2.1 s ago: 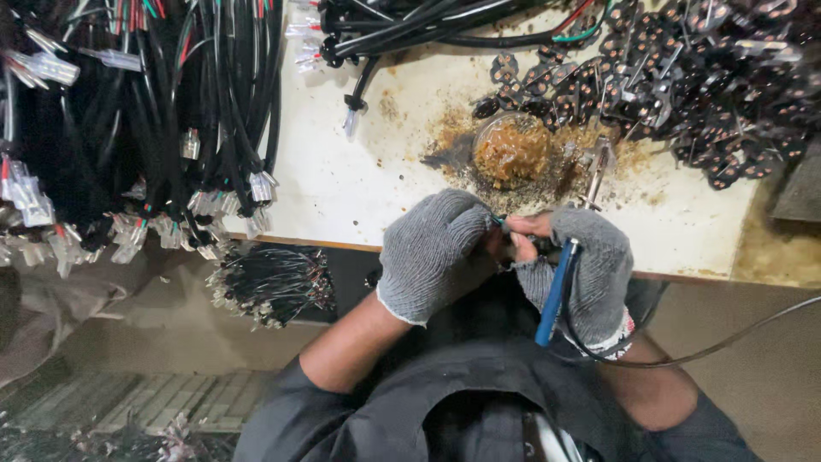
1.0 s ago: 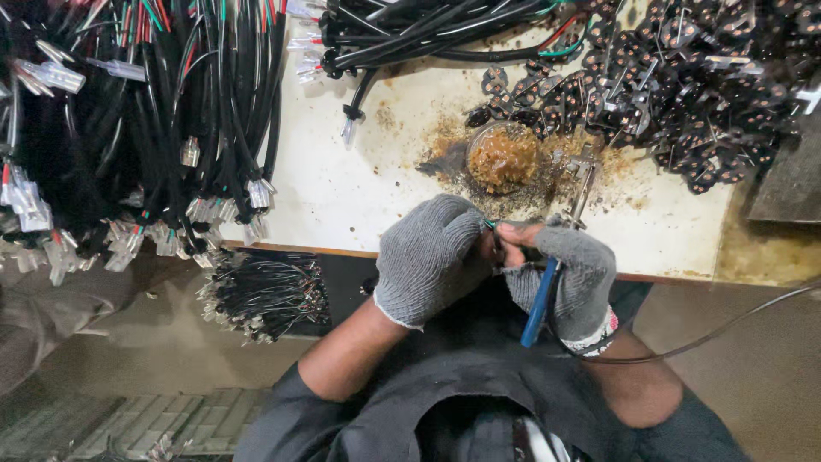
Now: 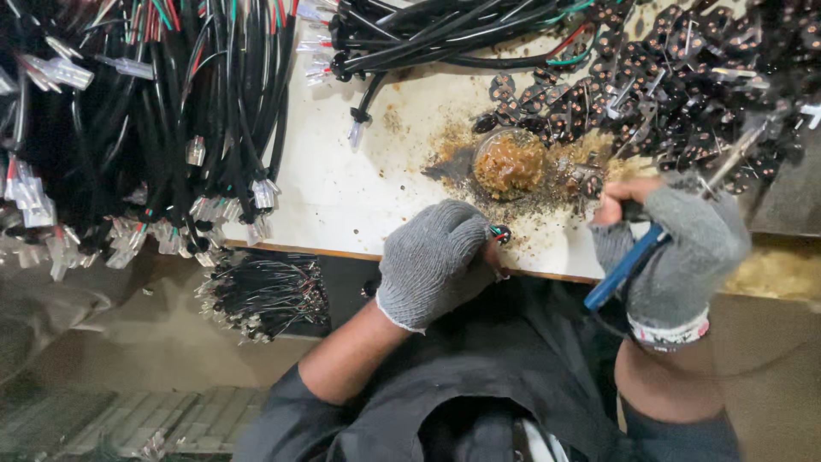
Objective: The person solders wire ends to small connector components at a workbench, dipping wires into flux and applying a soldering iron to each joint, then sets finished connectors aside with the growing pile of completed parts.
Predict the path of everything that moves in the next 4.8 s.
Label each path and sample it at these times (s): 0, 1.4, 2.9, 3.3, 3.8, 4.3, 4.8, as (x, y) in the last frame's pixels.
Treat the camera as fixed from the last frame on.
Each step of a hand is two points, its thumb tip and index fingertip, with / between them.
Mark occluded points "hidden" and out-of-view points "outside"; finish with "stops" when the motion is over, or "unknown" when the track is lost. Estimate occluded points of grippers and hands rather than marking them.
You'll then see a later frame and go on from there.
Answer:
blue-handled soldering iron: (657, 234) (647, 269) (587, 263) (597, 266) (564, 266) (559, 271) (634, 280)
black cable with red and green wires: (491, 235) (490, 234) (487, 232) (456, 257) (422, 82) stops
black cable with red and green wires: hidden hidden hidden hidden hidden (227, 95) (488, 294)
round black connector disc: (502, 235) (500, 234) (506, 234) (537, 241) hidden hidden hidden
round black connector disc: (591, 186) (569, 238) (530, 230) (535, 224) (520, 229) (506, 235) (509, 235)
left hand: (495, 250)/(478, 243) (491, 244)/(475, 245) (489, 257)/(476, 240) (446, 289)/(441, 258) (482, 245)/(487, 238) (244, 120)/(210, 99) (463, 317)/(462, 297)
right hand: (613, 190)/(622, 201) (575, 257)/(612, 255) (521, 238)/(536, 238) (529, 252)/(560, 226) (535, 246)/(532, 238) (519, 242)/(532, 242) (552, 273)/(565, 261)

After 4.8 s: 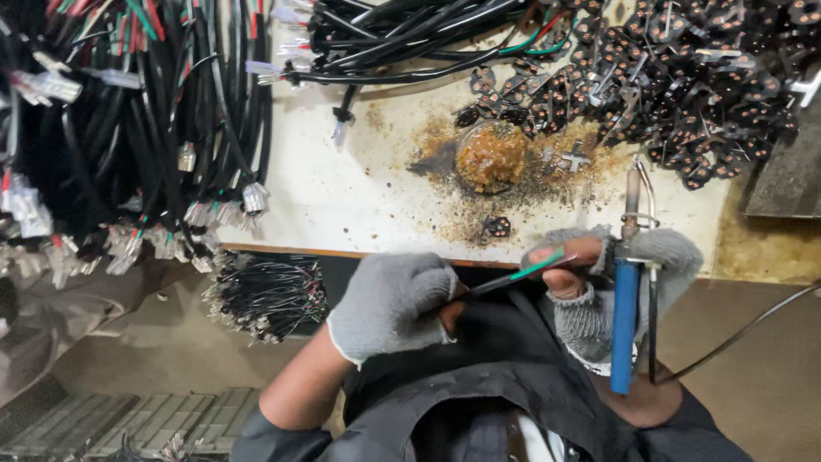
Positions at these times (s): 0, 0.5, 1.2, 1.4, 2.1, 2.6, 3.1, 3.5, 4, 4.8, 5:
blue-handled soldering iron: (627, 269) (587, 270) (600, 329) (597, 297) (588, 276) (588, 280) (566, 260) (553, 266) (576, 293) (550, 324) (551, 327)
black cable with red and green wires: (481, 287) (486, 279) (466, 285) (465, 277) (465, 274) (471, 283) (419, 178) (409, 223) (469, 251) (478, 249) (477, 250)
left hand: (456, 311)/(455, 291) (492, 290)/(488, 289) (493, 297)/(499, 251) (487, 286)/(481, 276) (489, 278)/(480, 271) (490, 279)/(472, 276) (453, 181)/(429, 178) (442, 225)/(426, 222) (480, 266)/(465, 248) (483, 258)/(465, 250) (479, 266)/(466, 253)
right hand: (544, 265)/(558, 252) (514, 278)/(555, 242) (532, 305)/(527, 289) (526, 278)/(525, 265) (510, 279)/(517, 270) (512, 276)/(520, 267) (516, 238)/(546, 235) (502, 249)/(522, 240) (533, 311)/(555, 266) (521, 315)/(523, 293) (521, 314)/(521, 295)

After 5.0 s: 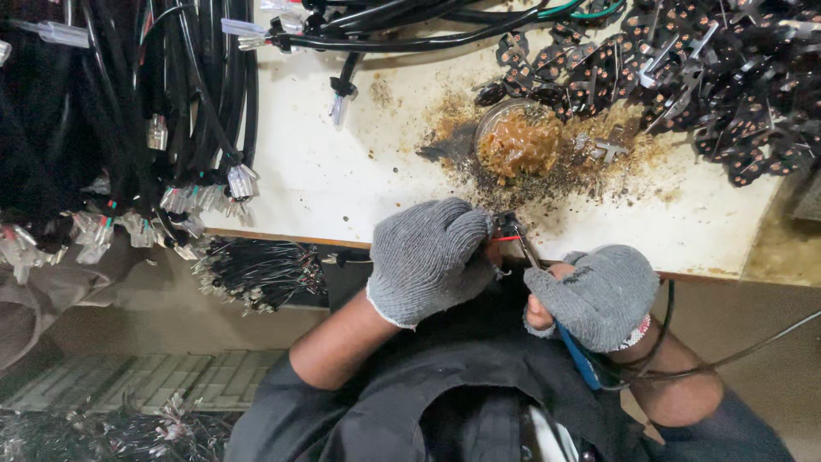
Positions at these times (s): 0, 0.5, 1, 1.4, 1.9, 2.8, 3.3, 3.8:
blue-handled soldering iron: (559, 317) (574, 313) (568, 317) (571, 310) (564, 299) (600, 290) (594, 240) (595, 261)
black cable with red and green wires: (489, 239) (492, 236) (492, 237) (490, 236) (496, 234) (496, 233) (496, 235) (496, 256)
left hand: (490, 256)/(477, 242) (491, 244)/(478, 238) (494, 245)/(479, 238) (491, 249)/(481, 230) (490, 244)/(487, 226) (491, 237)/(479, 234) (493, 237)/(482, 228) (493, 266)/(491, 252)
right hand: (528, 302)/(530, 283) (540, 298)/(545, 274) (535, 299)/(541, 274) (539, 294)/(545, 271) (534, 266)/(537, 255) (553, 285)/(570, 255) (516, 255)/(537, 232) (521, 243)/(528, 252)

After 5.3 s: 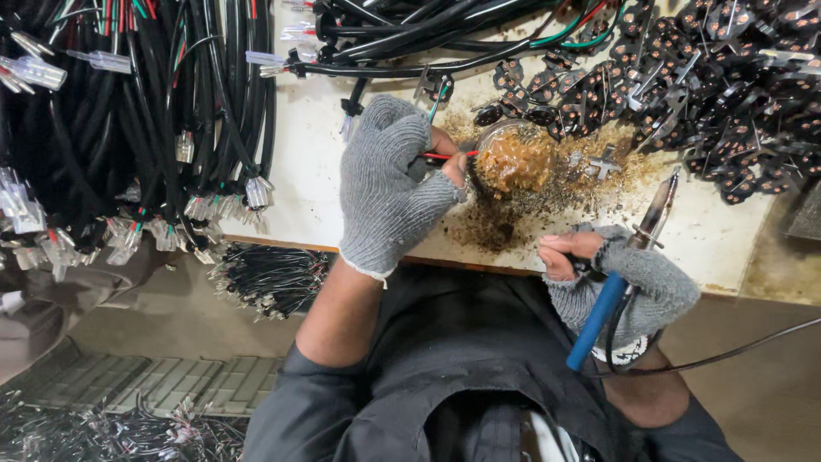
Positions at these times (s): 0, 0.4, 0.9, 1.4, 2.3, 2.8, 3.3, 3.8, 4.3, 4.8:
blue-handled soldering iron: (618, 280) (618, 281) (603, 293) (568, 275) (564, 318) (547, 327) (566, 322) (551, 325) (573, 323) (676, 192)
black cable with red and green wires: (423, 157) (414, 207) (499, 290) (493, 240) (491, 233) (493, 235) (494, 233) stops
round black connector disc: (435, 87) (424, 138) (527, 258) (504, 231) stops
left hand: (464, 163)/(442, 155) (455, 208)/(430, 212) (500, 324)/(487, 304) (487, 264)/(479, 242) (495, 245)/(482, 236) (494, 250)/(482, 242) stops
right hand: (548, 251)/(579, 249) (543, 251)/(584, 246) (531, 262)/(538, 247) (514, 248)/(524, 225) (531, 310)/(541, 284) (528, 313)/(525, 290) (537, 299)/(538, 277) (531, 312)/(528, 287) (533, 305)/(545, 280) (660, 152)/(668, 139)

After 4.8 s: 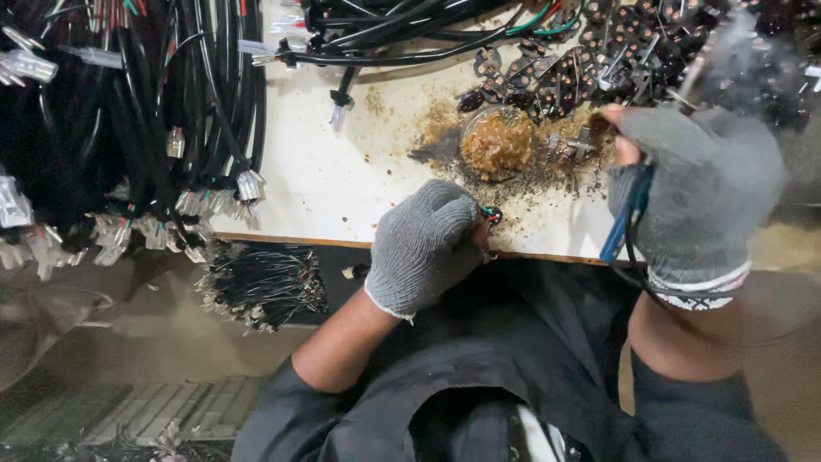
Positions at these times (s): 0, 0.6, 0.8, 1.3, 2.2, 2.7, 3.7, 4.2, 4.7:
blue-handled soldering iron: (645, 173) (569, 230) (558, 255) (573, 241) (589, 238) (579, 246) (547, 246) (549, 246) (595, 269)
black cable with red and green wires: (481, 216) (483, 218) (483, 218) (482, 218) (476, 220) (451, 239) hidden hidden hidden
round black connector disc: (493, 216) (493, 217) (494, 216) (495, 217) (494, 215) (511, 227) hidden hidden hidden
bundle of black cables: (404, 22) (404, 22) (404, 22) (404, 22) (404, 22) (404, 22) outside hidden hidden
left hand: (482, 234)/(466, 229) (486, 232)/(470, 223) (488, 232)/(472, 225) (487, 229)/(475, 222) (482, 230)/(467, 222) (461, 248)/(465, 198) outside unknown
right hand: (629, 136)/(634, 125) (530, 213)/(555, 201) (535, 226)/(532, 224) (540, 210)/(542, 215) (525, 219)/(537, 204) (502, 247)/(526, 208) (523, 222)/(523, 216) (514, 224)/(521, 217) (528, 232)/(551, 199)

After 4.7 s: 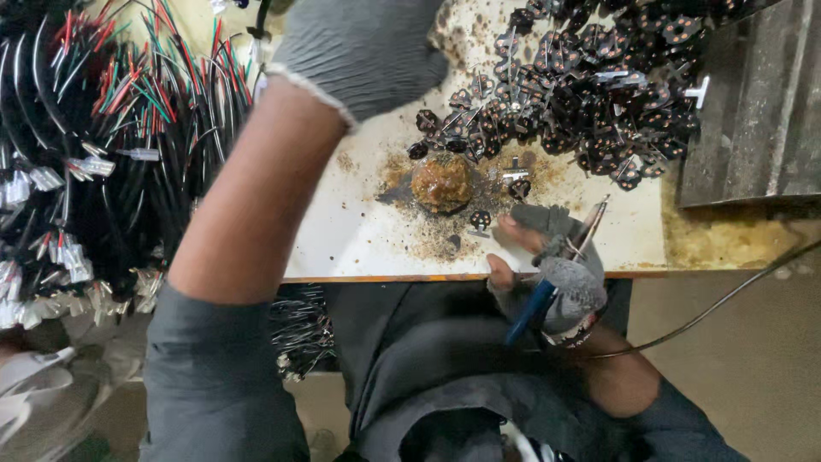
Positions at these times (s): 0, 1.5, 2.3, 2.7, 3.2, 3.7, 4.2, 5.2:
blue-handled soldering iron: (552, 282) (560, 305) (510, 257) (537, 251) (515, 259) (585, 279) (569, 280) (573, 277)
black cable with red and green wires: hidden hidden hidden hidden (233, 164) (455, 293) (475, 284) (455, 284)
round black connector disc: (480, 221) (480, 221) (480, 212) (488, 235) (463, 244) stops
pile of black connector discs: (584, 90) (605, 113) (583, 140) stops
left hand: (426, 43)/(421, 16) (542, 51)/(537, 32) (425, 298)/(430, 293) (440, 273)/(440, 260) (257, 170)/(219, 148) (415, 332)/(429, 305) (474, 302)/(472, 287) (466, 296)/(455, 268)
right hand: (489, 255)/(504, 225) (517, 269)/(510, 256) (494, 235)/(503, 226) (492, 254)/(500, 232) (474, 257)/(493, 241) (504, 276)/(512, 262) (487, 286)/(497, 275) (501, 281)/(510, 273)

